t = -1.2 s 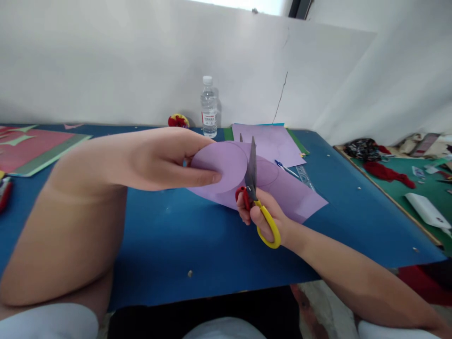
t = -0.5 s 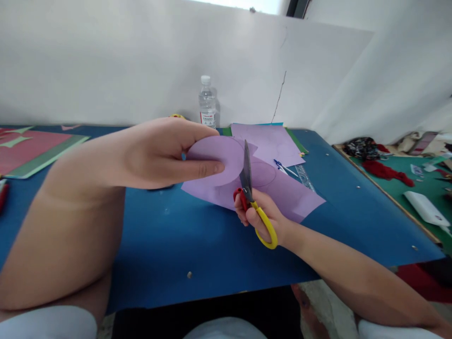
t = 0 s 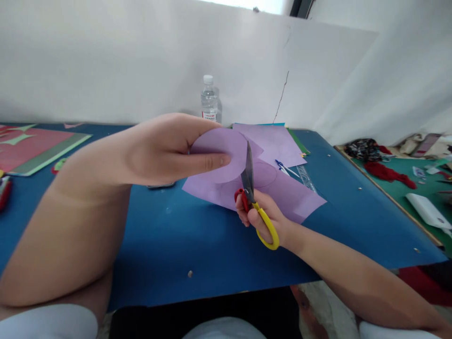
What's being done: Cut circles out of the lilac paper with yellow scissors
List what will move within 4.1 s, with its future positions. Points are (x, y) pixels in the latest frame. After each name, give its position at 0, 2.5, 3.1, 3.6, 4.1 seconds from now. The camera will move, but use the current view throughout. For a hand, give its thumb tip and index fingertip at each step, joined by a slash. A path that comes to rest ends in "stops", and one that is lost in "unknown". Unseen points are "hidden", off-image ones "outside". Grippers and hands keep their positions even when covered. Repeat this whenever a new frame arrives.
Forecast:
scissors with yellow and red handles: (253, 200) (246, 203) stops
lilac paper sheet with drawn circles: (267, 181) (260, 182) (257, 181) stops
left hand: (225, 161)/(202, 166) (228, 165)/(217, 173) (227, 165)/(215, 175) (226, 165)/(217, 174) (226, 163)/(219, 175)
right hand: (244, 214)/(239, 211) (231, 214)/(235, 212) stops

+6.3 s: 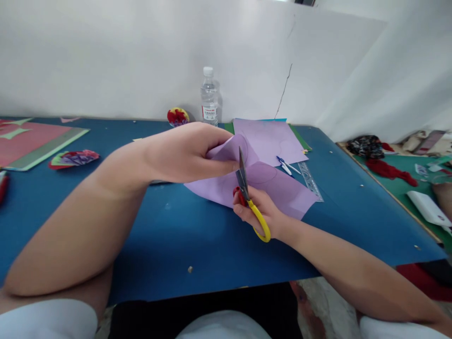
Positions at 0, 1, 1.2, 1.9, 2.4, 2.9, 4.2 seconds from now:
left hand: (236, 162)/(227, 171) (236, 163)/(226, 172) (237, 163)/(226, 171) (235, 164)/(227, 174) (234, 163)/(229, 174) (236, 164)/(225, 174) (228, 176)/(225, 184)

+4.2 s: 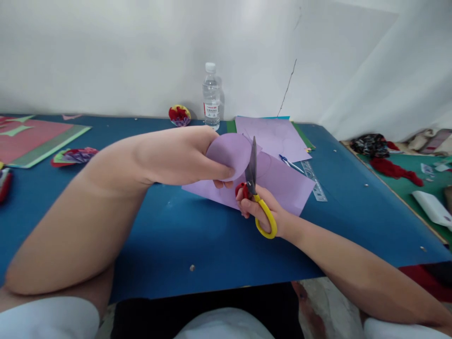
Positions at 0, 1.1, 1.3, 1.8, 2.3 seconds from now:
left hand: (230, 175)/(226, 183) (234, 177)/(238, 191) (236, 178)/(238, 191) (237, 180)/(242, 195) (228, 172)/(219, 183)
right hand: (236, 201)/(239, 204) (238, 197)/(244, 202) (238, 197)/(245, 204) (238, 197)/(247, 205) (239, 198)/(250, 207)

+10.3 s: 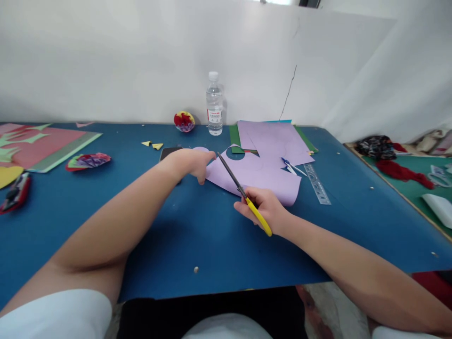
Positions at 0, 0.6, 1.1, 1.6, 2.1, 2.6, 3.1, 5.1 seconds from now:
scissors with yellow and red handles: (245, 196) (244, 196) (246, 194) (306, 160) (293, 169) (315, 159) (319, 161) hidden
lilac paper sheet with drawn circles: (255, 174) (255, 174) (254, 175) (253, 178) (251, 179) (248, 196) (260, 229) (214, 171)
left hand: (201, 183)/(214, 160) (205, 185)/(220, 161) (204, 184)/(220, 161) (204, 184)/(217, 165) (204, 183)/(217, 165) (213, 182)/(220, 157) (250, 193)/(242, 176) (205, 191)/(196, 172)
right hand: (229, 206)/(249, 209) (228, 208)/(249, 209) (232, 202)/(253, 205) (286, 159)/(296, 175) (277, 165)/(286, 187) (301, 154)/(308, 176) (309, 158)/(314, 178) unknown

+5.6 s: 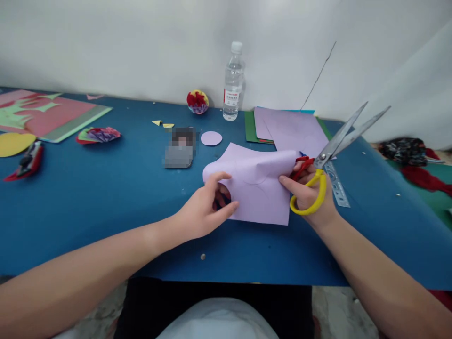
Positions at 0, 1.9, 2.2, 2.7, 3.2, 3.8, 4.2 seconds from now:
scissors with yellow and red handles: (320, 163) (306, 167) (302, 166) (317, 162) (327, 157) (330, 157) (327, 158)
lilac paper sheet with drawn circles: (253, 185) (240, 195) (239, 195) (246, 208) (246, 215) (241, 211) (236, 203)
right hand: (278, 177)/(294, 172) (271, 185)/(284, 178) (273, 183)/(283, 178) (284, 177)/(291, 172) (292, 172)/(298, 167) (296, 165)/(307, 165) (295, 166)/(306, 165)

